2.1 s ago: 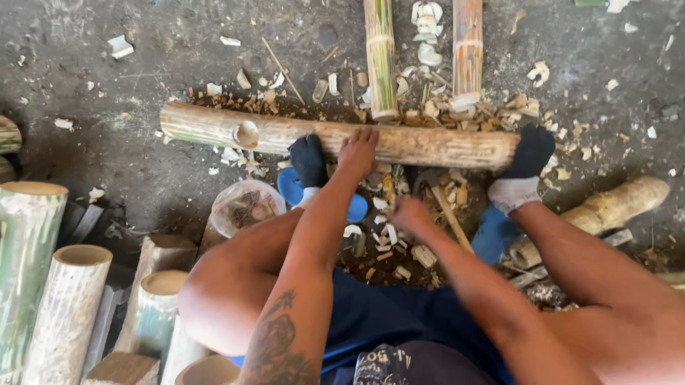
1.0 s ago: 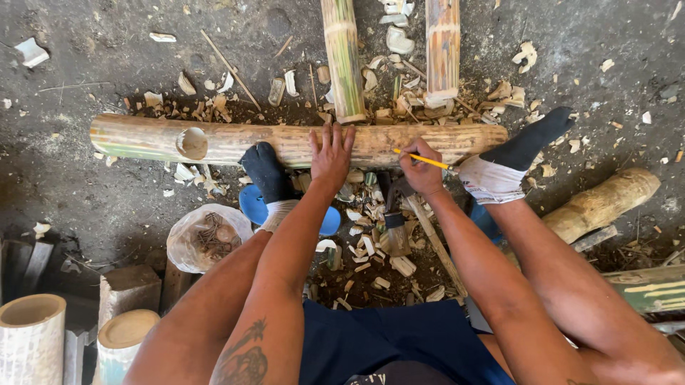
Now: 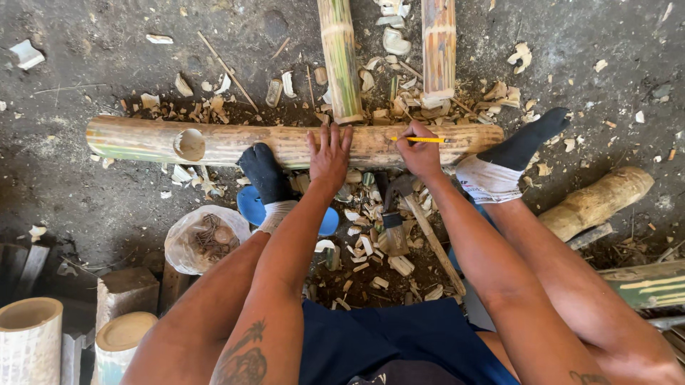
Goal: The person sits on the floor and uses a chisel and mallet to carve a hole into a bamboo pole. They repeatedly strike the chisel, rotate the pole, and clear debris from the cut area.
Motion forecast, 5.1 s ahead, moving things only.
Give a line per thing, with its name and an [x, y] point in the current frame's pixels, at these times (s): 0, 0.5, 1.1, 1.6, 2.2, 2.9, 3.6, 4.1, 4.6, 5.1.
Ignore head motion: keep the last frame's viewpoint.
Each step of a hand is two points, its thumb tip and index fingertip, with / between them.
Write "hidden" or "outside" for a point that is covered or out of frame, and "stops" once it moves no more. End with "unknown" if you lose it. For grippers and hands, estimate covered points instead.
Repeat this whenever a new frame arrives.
yellow pencil: [421, 139] [451, 91] [514, 159] [440, 161] [422, 163] [414, 164] hidden hidden hidden [437, 201]
short orange-brown bamboo tube: [439, 45] [438, 19] [453, 83] [499, 139] [518, 143] [487, 159] [521, 169] [509, 163] [525, 161] [530, 166]
left hand: [340, 154]/[348, 123] [339, 154]/[347, 120] [399, 130]/[449, 98] [490, 127]/outside [496, 171]/[486, 45] [495, 179]/[477, 61] [491, 176]/[481, 74] [495, 176]/[483, 74] [497, 172]/[482, 68] [499, 167]/[482, 67]
right hand: [401, 140]/[406, 143] [432, 86]/[458, 70] [469, 149]/[496, 124] [417, 160]/[430, 120] [414, 142]/[420, 121] [412, 138]/[416, 122] [435, 124]/[427, 107] [422, 127]/[437, 107] [411, 143]/[420, 122] [420, 187]/[423, 179]

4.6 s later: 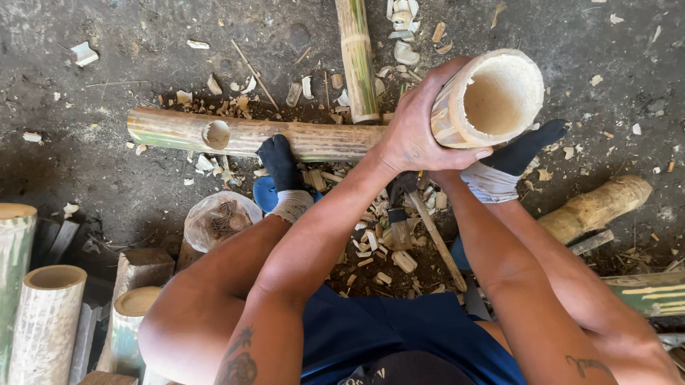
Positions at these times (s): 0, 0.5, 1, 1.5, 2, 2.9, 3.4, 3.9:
yellow pencil: hidden [438, 202] hidden hidden hidden [392, 87] [423, 108] [457, 130]
short orange-brown bamboo tube: [478, 105] [477, 99] [478, 139] [474, 144] [478, 138] [467, 53] [458, 29] [441, 44]
left hand: [482, 153]/[465, 60] [483, 149]/[465, 58] [482, 182]/[473, 95] [479, 184]/[470, 100] [481, 180]/[469, 94] [473, 112]/[443, 18] [487, 69]/outside [466, 38]/outside
right hand: [415, 147]/[423, 128] [421, 186]/[424, 179] [393, 179]/[396, 170] [411, 179]/[418, 161] [427, 171]/[433, 157] [432, 98]/[434, 92] [419, 105]/[417, 104] [444, 129]/[445, 140]

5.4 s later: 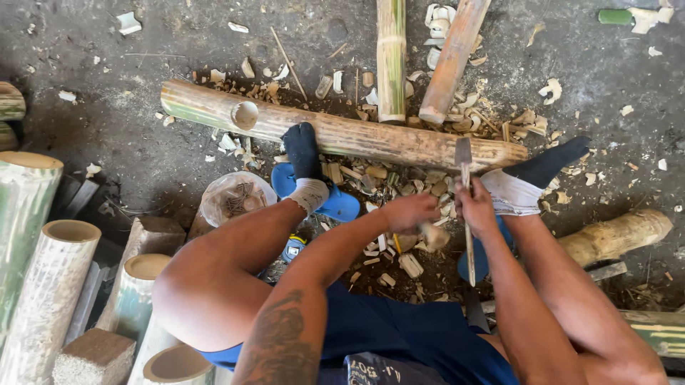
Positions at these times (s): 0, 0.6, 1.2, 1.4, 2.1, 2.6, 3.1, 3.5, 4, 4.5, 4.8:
claw hammer with wooden handle: [467, 198] [470, 190] [482, 140] [432, 73] [382, 125] [377, 127] [354, 106] [480, 170] [489, 185] [487, 192] [484, 193]
chisel with wooden handle: [425, 227] [386, 114] [395, 123] [390, 126] [386, 133] [391, 132] [391, 130] [398, 124] [416, 79] [422, 87] [453, 73]
left hand: [422, 226]/[438, 215] [396, 105]/[387, 98] [415, 114]/[410, 106] [410, 116]/[405, 111] [408, 121]/[401, 109] [411, 120]/[399, 106] [406, 122]/[402, 108] [400, 112]/[392, 107] [434, 55]/[437, 55] [439, 74]/[421, 58] [468, 63]/[445, 42]
right hand: [459, 187]/[457, 185] [466, 175]/[458, 183] [474, 142]/[478, 134] [437, 110]/[450, 96] [398, 131]/[396, 115] [390, 121]/[389, 102] [390, 108]/[391, 93] [470, 166]/[479, 165] [478, 179]/[476, 187] [476, 184]/[474, 191] [472, 186]/[471, 192]

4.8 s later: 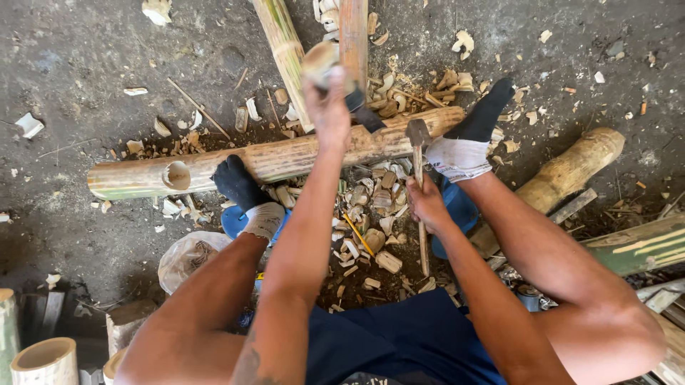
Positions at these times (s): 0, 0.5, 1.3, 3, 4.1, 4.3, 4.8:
claw hammer with wooden handle: [420, 185] [417, 188] [494, 150] [679, 131] [475, 172] [448, 182] [438, 190]
chisel with wooden handle: [338, 88] [401, 92] [439, 105] [448, 115] [371, 135] [310, 110] [305, 124]
left hand: [344, 77]/[319, 61] [421, 95]/[411, 71] [446, 125]/[458, 84] [448, 140]/[458, 101] [389, 158]/[383, 129] [324, 93]/[305, 75] [307, 108]/[297, 102]
right hand: [407, 181]/[410, 186] [406, 179]/[408, 185] [490, 153]/[495, 152] [648, 149]/[629, 139] [461, 178]/[463, 175] [437, 187]/[440, 183] [424, 195]/[429, 191]

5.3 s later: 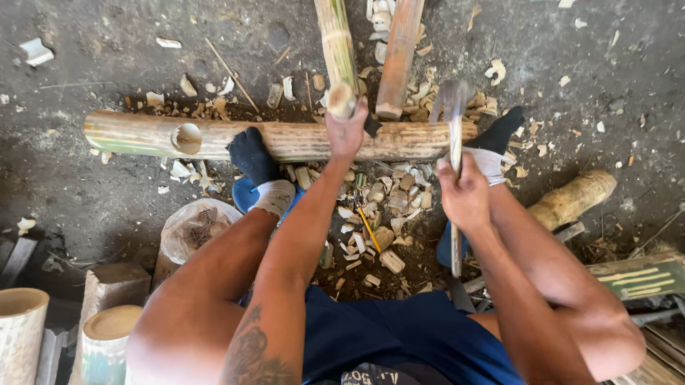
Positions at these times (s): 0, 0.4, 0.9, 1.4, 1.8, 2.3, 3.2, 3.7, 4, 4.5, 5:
claw hammer with wooden handle: [456, 166] [400, 122] [373, 111] [306, 24] [439, 136] [477, 184] [512, 173] [546, 147] [543, 155] [515, 152] [496, 175]
chisel with wooden handle: [349, 110] [343, 118] [340, 112] [328, 105] [355, 106] [450, 80] [430, 65] [472, 103] [473, 101] [474, 103] [403, 34]
left hand: [363, 103]/[356, 93] [366, 109]/[357, 97] [364, 107]/[356, 94] [355, 102]/[342, 85] [370, 94]/[365, 88] [465, 73]/[455, 49] [453, 77]/[443, 38] [474, 121]/[485, 82] [477, 122]/[486, 82] [470, 128]/[479, 100] [415, 32]/[385, 0]
right hand: [442, 163]/[443, 163] [390, 118]/[385, 100] [364, 103]/[362, 84] [355, 80]/[349, 65] [432, 143]/[434, 131] [467, 183]/[468, 180] [501, 177]/[504, 172] [538, 161]/[542, 150] [534, 138]/[540, 128] [516, 144]/[518, 131] [485, 178]/[486, 173]

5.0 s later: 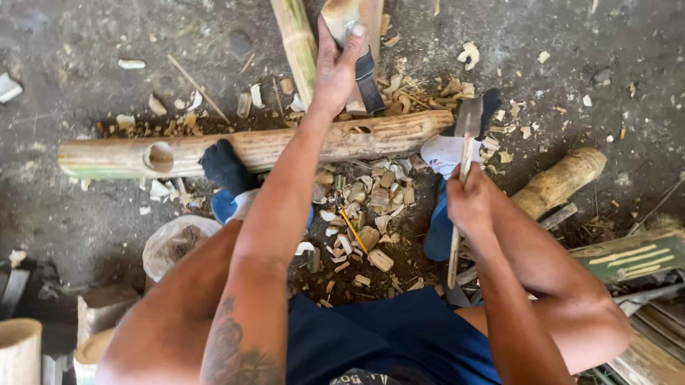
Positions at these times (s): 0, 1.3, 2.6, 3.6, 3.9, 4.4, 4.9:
claw hammer with wooden handle: [464, 176] [408, 159] [260, 138] [447, 196] [459, 192] [515, 166] [490, 184]
chisel with wooden handle: [353, 45] [309, 128] [312, 147] [391, 86] [405, 92] [423, 120] [433, 129]
left hand: [363, 42]/[333, 12] [319, 114]/[313, 111] [335, 136]/[321, 128] [412, 92]/[401, 57] [418, 104]/[406, 61] [427, 146]/[434, 91] [429, 154]/[450, 106]
right hand: [453, 180]/[455, 175] [403, 167]/[400, 155] [282, 147]/[272, 133] [441, 199]/[441, 196] [450, 197]/[450, 193] [485, 175]/[494, 160] [479, 175]/[484, 173]

